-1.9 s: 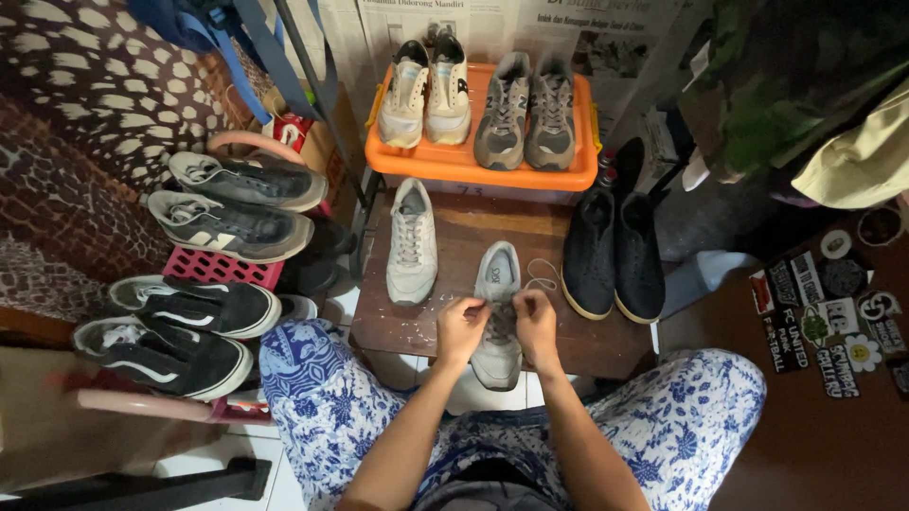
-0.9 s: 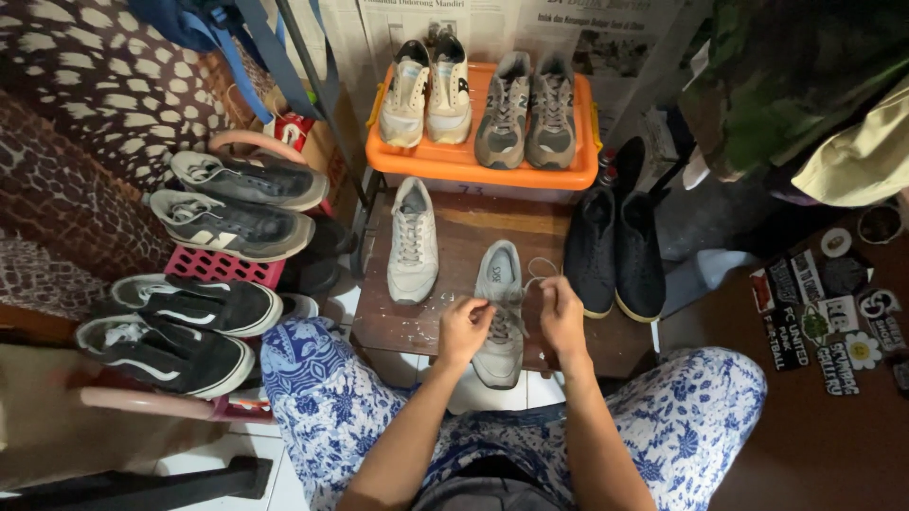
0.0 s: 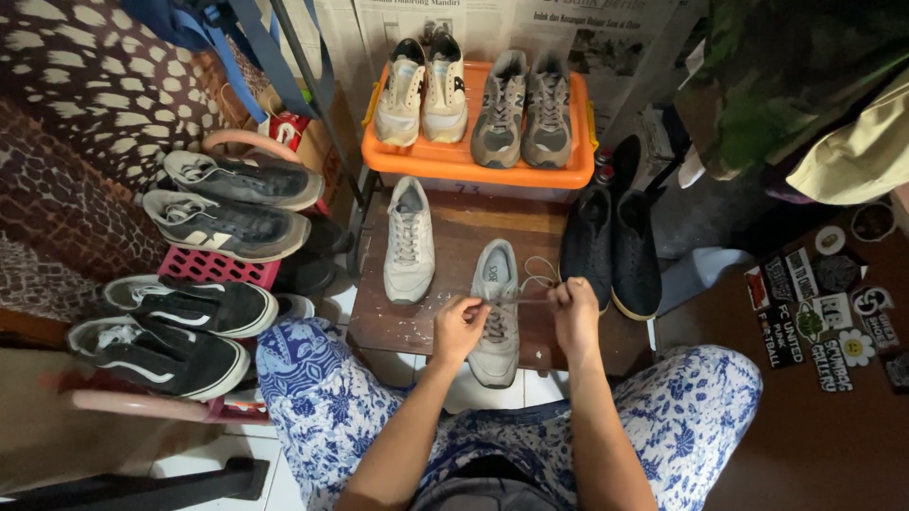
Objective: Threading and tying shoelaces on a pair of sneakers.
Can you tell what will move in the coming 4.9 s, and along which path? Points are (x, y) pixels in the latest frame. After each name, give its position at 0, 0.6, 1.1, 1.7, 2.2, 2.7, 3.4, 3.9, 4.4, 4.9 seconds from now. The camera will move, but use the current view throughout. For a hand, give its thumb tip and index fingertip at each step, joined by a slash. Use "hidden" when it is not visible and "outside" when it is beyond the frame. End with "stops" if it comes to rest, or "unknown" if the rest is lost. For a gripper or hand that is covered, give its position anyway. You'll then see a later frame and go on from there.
left hand: (487, 306)/(480, 302) (484, 307)/(482, 302) (485, 307)/(480, 300) (489, 312)/(490, 286) (490, 314)/(486, 283) (487, 291)/(491, 272) (499, 284)/(495, 287) (501, 286)/(497, 287) (502, 286)/(497, 287) (511, 303)/(505, 303)
right hand: (569, 280)/(572, 291) (539, 294)/(552, 308) (522, 298)/(525, 285) (514, 302)/(525, 307) (527, 297)/(539, 306) (513, 297)/(529, 303) (522, 289)/(530, 300) (533, 284)/(541, 297) (532, 286)/(540, 297) (510, 297)/(513, 298)

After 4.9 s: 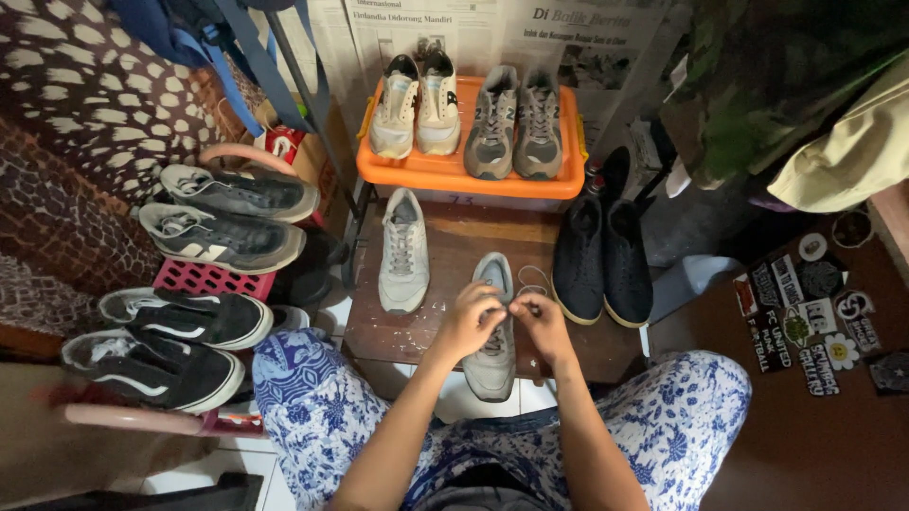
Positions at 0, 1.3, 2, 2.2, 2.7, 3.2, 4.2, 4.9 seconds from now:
left hand: (505, 310)/(500, 310) (491, 312)/(483, 316) (444, 304)/(439, 313) (448, 310)/(445, 312) (479, 307)/(469, 316) (483, 314)/(472, 324) (476, 317)/(465, 335) (468, 311)/(455, 325)
right hand: (505, 304)/(507, 305) (497, 313)/(496, 315) (521, 298)/(520, 301) (518, 300)/(517, 305) (501, 309)/(498, 306) (514, 299)/(509, 296) (523, 307)/(516, 296) (514, 305)/(512, 299)

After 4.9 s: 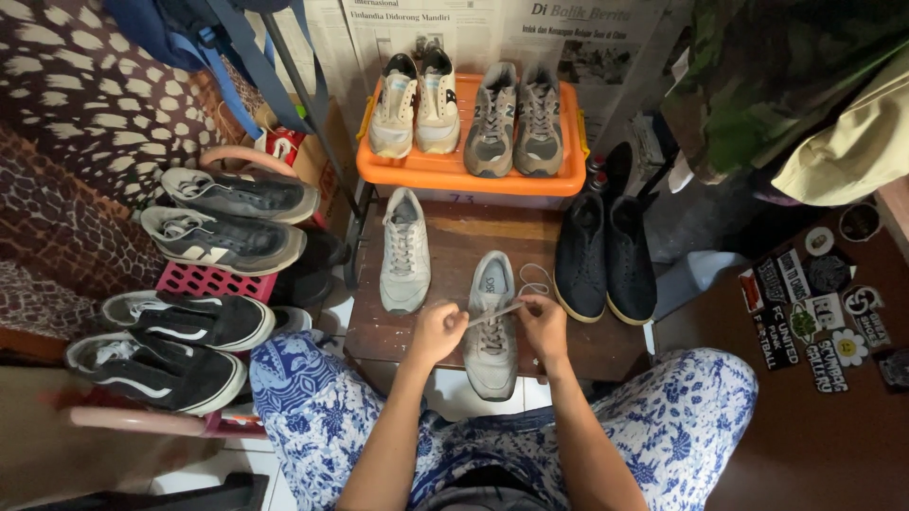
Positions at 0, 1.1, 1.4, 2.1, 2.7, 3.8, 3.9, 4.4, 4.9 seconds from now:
left hand: (469, 312)/(455, 326) (492, 300)/(499, 300) (494, 302)/(500, 298) (497, 302)/(501, 300) (487, 295)/(488, 299) (405, 272)/(407, 274) (449, 285)/(445, 287) (446, 288)/(452, 285) (458, 295)/(449, 296)

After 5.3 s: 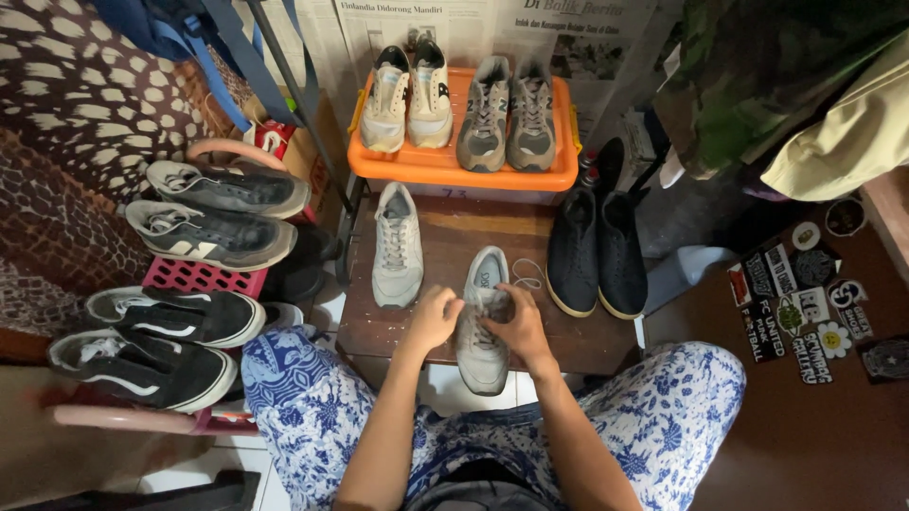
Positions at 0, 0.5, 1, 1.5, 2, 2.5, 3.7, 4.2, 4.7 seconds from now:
grey shoelace: (476, 309) (472, 303) (474, 303) (490, 314) (498, 313) (498, 312) (491, 307) (485, 309) (481, 312)
left hand: (462, 302)/(454, 304) (438, 297)/(437, 309) (447, 299)/(445, 312) (499, 333)/(502, 335) (497, 325)/(500, 326) (496, 327)/(495, 315) (466, 292)/(462, 288) (473, 292)/(469, 289) (477, 294)/(473, 290)
right hand: (482, 323)/(497, 283) (483, 321)/(496, 284) (485, 318)/(503, 276) (499, 316)/(502, 309) (501, 308)/(501, 309) (504, 304)/(501, 309) (531, 296)/(532, 295) (500, 301)/(492, 298) (488, 309)/(481, 301)

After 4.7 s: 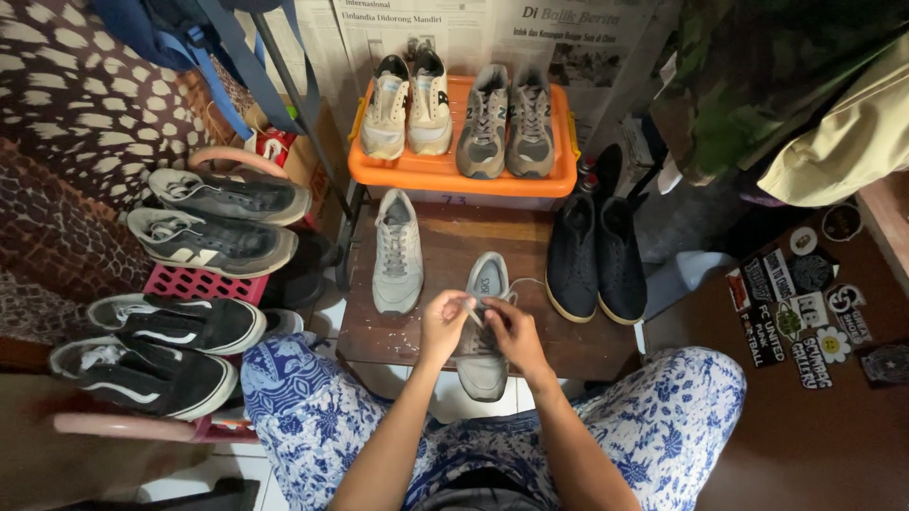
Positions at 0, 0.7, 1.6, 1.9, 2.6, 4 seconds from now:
left hand: (477, 299)/(472, 295) (480, 306)/(480, 302) (469, 298)/(468, 292) (480, 305)/(479, 300) (479, 304)/(477, 302) (469, 318)/(474, 312)
right hand: (487, 314)/(480, 306) (487, 312)/(488, 315) (500, 317)/(504, 304) (487, 316)/(486, 315) (487, 317)/(491, 317) (482, 316)/(483, 322)

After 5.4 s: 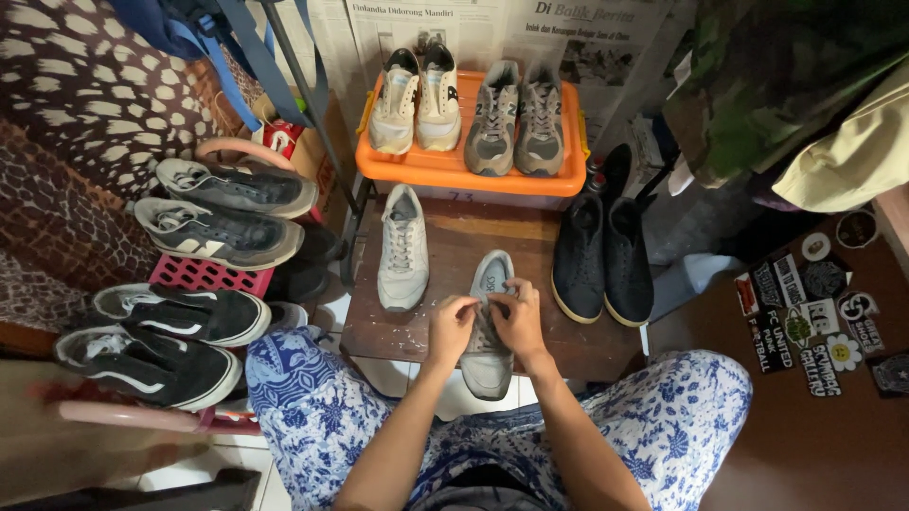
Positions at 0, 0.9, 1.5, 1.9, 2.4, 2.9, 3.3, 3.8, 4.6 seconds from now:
grey shoelace: (483, 309) (484, 306) (485, 304) (499, 308) (509, 300) (497, 310) (501, 309) (506, 308) (489, 317)
right hand: (491, 306)/(488, 296) (491, 305)/(490, 299) (491, 303)/(493, 305) (524, 296)/(519, 299) (575, 286)/(574, 287) (503, 310)/(503, 304) (524, 296)/(525, 306) (561, 284)/(557, 297) (498, 316)/(499, 309)

